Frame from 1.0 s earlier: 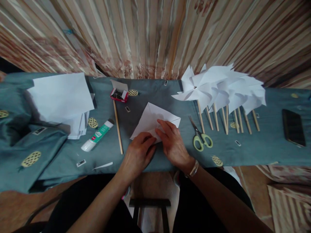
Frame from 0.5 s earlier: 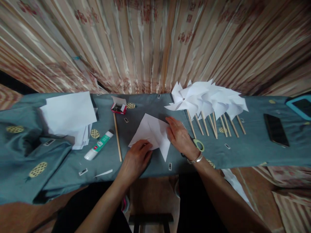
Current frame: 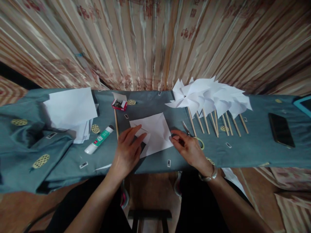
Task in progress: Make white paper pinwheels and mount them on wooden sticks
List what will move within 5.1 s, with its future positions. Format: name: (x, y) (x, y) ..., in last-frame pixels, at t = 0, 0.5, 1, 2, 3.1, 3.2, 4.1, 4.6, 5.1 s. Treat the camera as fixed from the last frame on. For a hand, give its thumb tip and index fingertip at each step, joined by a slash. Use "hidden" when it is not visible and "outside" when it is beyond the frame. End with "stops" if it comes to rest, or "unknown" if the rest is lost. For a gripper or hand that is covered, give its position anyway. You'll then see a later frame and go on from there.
left hand: (137, 142)/(146, 136) (142, 141)/(145, 136) (140, 137)/(144, 137) (145, 138)/(146, 136) (145, 139)/(148, 137) (145, 140)/(148, 136) (148, 141)/(150, 141) (155, 155)/(153, 147) (154, 155)/(154, 154)
right hand: (172, 139)/(170, 132) (167, 140)/(161, 135) (164, 143)/(159, 136) (161, 145)/(153, 138) (157, 143)/(149, 136) (157, 143)/(149, 136) (157, 138)/(149, 132) (170, 139)/(165, 130) (174, 146)/(164, 141)

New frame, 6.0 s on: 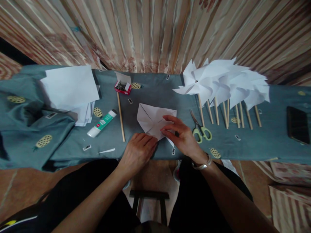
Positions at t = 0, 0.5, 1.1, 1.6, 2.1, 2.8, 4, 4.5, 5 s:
left hand: (156, 144)/(158, 141) (155, 145)/(159, 138) (154, 144)/(159, 139) (154, 143)/(159, 139) (154, 143)/(159, 139) (154, 143)/(158, 139) (136, 131)/(145, 127) (162, 142)/(162, 139) (157, 140)/(157, 143)
right hand: (163, 132)/(161, 133) (159, 127)/(157, 129) (160, 129)/(158, 130) (160, 129)/(155, 130) (160, 133)/(151, 128) (168, 124)/(161, 115) (171, 114)/(171, 109) (174, 114)/(169, 110) (180, 122)/(167, 118)

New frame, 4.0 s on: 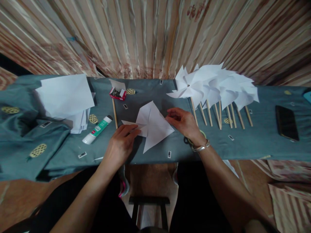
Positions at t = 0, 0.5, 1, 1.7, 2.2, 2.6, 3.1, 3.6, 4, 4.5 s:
left hand: (132, 136)/(141, 132) (158, 146)/(157, 143) (153, 144)/(153, 147) (149, 149)/(152, 148) (150, 152)/(153, 151) (150, 151)/(152, 150) (149, 151)/(152, 147) (145, 134)/(151, 126) stops
right hand: (166, 118)/(166, 113) (169, 117)/(164, 114) (174, 125)/(162, 122) (166, 139)/(164, 138) (156, 132)/(156, 133) stops

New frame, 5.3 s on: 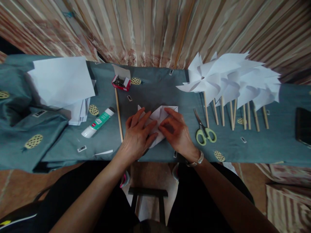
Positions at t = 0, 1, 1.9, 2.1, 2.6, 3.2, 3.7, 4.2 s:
left hand: (155, 132)/(157, 123) (154, 130)/(157, 120) (162, 143)/(162, 131) (163, 142)/(163, 126) (164, 140)/(165, 127) (157, 138)/(163, 127) (155, 139)/(161, 124) (155, 140)/(162, 126)
right hand: (162, 126)/(160, 127) (166, 132)/(153, 126) (164, 132)/(155, 127) (165, 133)/(156, 125) (168, 133)/(157, 126) (162, 131)/(156, 128) (159, 142)/(154, 128) (162, 139)/(154, 129)

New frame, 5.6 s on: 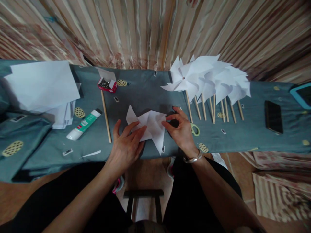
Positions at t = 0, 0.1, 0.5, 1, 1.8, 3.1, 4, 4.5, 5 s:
left hand: (143, 139)/(148, 128) (143, 140)/(148, 128) (143, 140)/(148, 128) (143, 140)/(149, 132) stops
right hand: (164, 122)/(165, 120) (164, 121)/(165, 120) (165, 120)/(164, 121) (160, 124)/(157, 127) (150, 131)/(149, 131) (150, 133)/(146, 132) (151, 134)/(144, 130) stops

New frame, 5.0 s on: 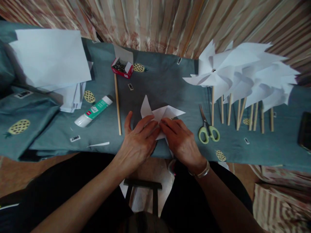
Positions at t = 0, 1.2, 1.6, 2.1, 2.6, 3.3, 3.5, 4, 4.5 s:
left hand: (155, 137)/(162, 131) (152, 135)/(163, 111) (153, 133)/(162, 107) (124, 130)/(117, 110) (135, 113)/(151, 115) (131, 112)/(154, 120) (145, 122)/(155, 119) (165, 134)/(165, 118) (166, 126)/(163, 117)
right hand: (165, 132)/(157, 125) (169, 134)/(159, 123) (160, 134)/(156, 125) (158, 130)/(154, 127) (160, 129)/(154, 125) (151, 152)/(157, 128) (150, 157)/(158, 130) (154, 153)/(162, 127) (154, 150)/(162, 125)

